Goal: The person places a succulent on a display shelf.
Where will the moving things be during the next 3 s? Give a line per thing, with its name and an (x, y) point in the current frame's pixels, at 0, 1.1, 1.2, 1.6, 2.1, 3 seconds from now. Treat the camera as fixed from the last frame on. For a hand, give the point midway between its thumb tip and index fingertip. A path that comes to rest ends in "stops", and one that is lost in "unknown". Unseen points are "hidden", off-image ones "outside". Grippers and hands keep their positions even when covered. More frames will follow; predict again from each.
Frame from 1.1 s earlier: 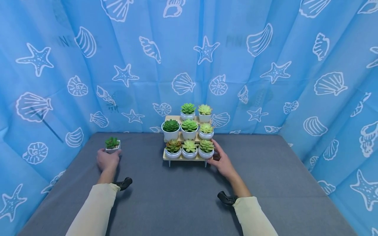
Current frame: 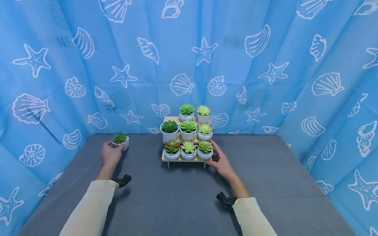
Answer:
dark green succulent in small square white pot: (120, 141) (142, 119) (144, 118) (153, 115) (160, 114) (167, 112)
left hand: (121, 143) (143, 118) (145, 117) (153, 114) (160, 113) (166, 113)

